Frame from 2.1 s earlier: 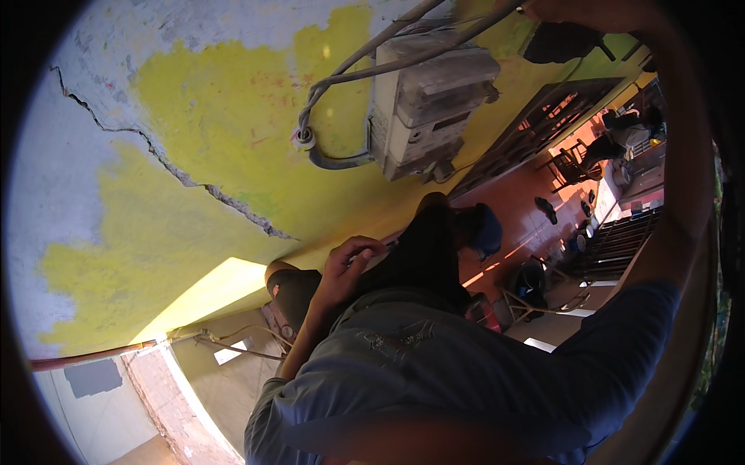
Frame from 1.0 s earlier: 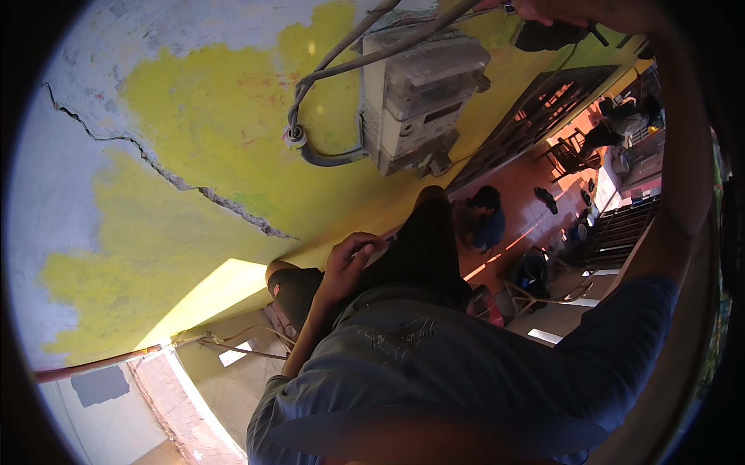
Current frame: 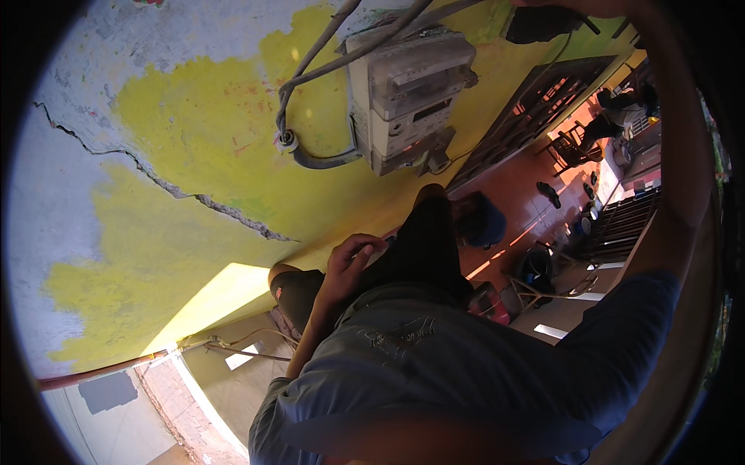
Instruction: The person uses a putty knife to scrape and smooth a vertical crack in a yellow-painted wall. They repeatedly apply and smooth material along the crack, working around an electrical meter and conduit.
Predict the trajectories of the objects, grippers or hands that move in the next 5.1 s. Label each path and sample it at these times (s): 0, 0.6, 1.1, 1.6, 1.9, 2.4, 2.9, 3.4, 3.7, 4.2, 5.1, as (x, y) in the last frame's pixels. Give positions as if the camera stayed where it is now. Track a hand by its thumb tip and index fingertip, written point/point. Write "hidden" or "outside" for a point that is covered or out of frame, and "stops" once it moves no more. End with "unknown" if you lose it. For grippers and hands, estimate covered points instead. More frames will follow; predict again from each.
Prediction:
metal putty knife: (463, 5) (477, 5) (475, 8) (520, 131) (530, 193) (543, 233) (523, 228) (517, 227) (511, 231) (491, 36) outside
left hand: (370, 248)/(378, 243) (369, 244)/(377, 239) (368, 241)/(376, 237) (360, 248)/(367, 242) (378, 251)/(383, 242) (433, 202)/(430, 190) (408, 224)/(405, 209) (436, 231)/(442, 209) (410, 242)/(406, 225) (169, 124)/(175, 94) outside
right hand: (517, 6)/outside (539, 4)/outside (553, 7)/outside (601, 114)/(582, 68) (559, 219)/(546, 189) (554, 253)/(550, 236) (535, 243)/(531, 228) (530, 242)/(525, 226) (530, 245)/(522, 228) (495, 79)/(495, 30) (398, 27)/outside

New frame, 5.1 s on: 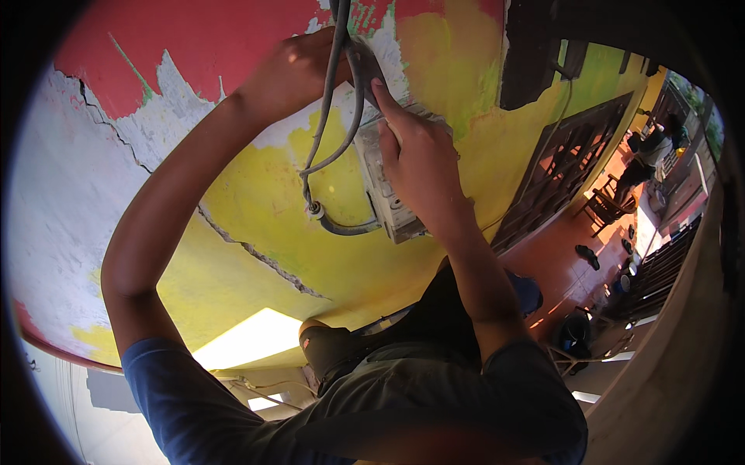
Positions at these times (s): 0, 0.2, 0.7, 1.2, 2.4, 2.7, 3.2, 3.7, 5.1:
metal putty knife: (375, 93) (372, 95) (382, 86) (391, 92) (403, 72) (403, 60) (410, 52) (410, 48) (384, 99)
left hand: (329, 65)/(358, 47) (325, 64)/(353, 49) (334, 68)/(358, 56) (350, 70)/(368, 58) (367, 59)/(359, 57) (368, 37)/(365, 32) (376, 33)/(376, 25) (376, 31)/(381, 21) (336, 65)/(348, 48)
right hand: (383, 124)/(378, 82) (382, 123)/(375, 80) (394, 124)/(385, 82) (403, 122)/(395, 85) (413, 113)/(402, 72) (416, 94)/(407, 56) (420, 85)/(411, 51) (421, 85)/(413, 50) (388, 112)/(380, 80)

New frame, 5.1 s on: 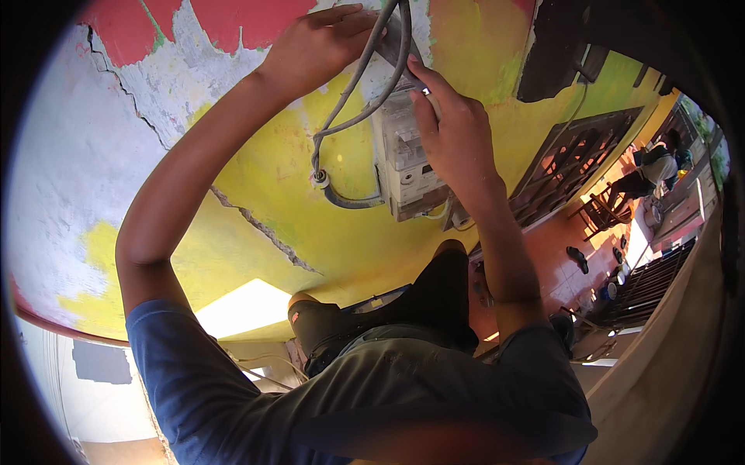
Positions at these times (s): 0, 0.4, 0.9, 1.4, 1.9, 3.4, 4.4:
metal putty knife: (410, 70) (411, 46) (413, 55) (418, 32) (432, 36) (455, 45) (462, 26)
left hand: (364, 31)/(378, 16) (356, 22)/(372, 7) (349, 31)/(364, 17) (357, 3)/outside outside outside outside
right hand: (413, 84)/(408, 51) (415, 80)/(411, 50) (415, 88)/(410, 58) (418, 64)/(412, 35) (430, 63)/(426, 36) (458, 57)/(452, 31) (457, 43)/(454, 18)

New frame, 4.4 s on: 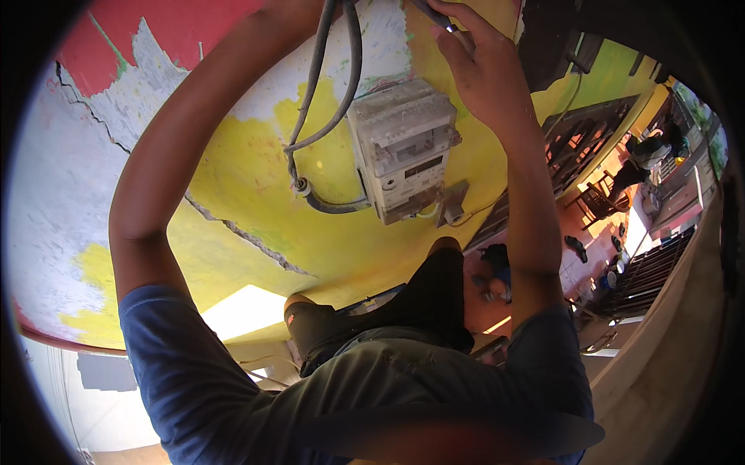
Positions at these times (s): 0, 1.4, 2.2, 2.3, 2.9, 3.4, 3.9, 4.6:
metal putty knife: (440, 17) (523, 203) (345, 53) (333, 47) (359, 61) (365, 62) (360, 54) (376, 33)
left hand: outside (286, 261)/(291, 254) (296, 36)/(327, 18) (294, 31)/(320, 14) (306, 24)/(338, 8) (310, 30)/(332, 15) (305, 28)/(325, 12) (323, 20)/(338, 3)
right hand: (435, 37)/(431, 9) (519, 227)/(523, 211) (346, 88)/(344, 48) (337, 84)/(335, 40) (357, 81)/(354, 40) (374, 85)/(366, 49) (368, 82)/(361, 46) (375, 65)/(373, 32)

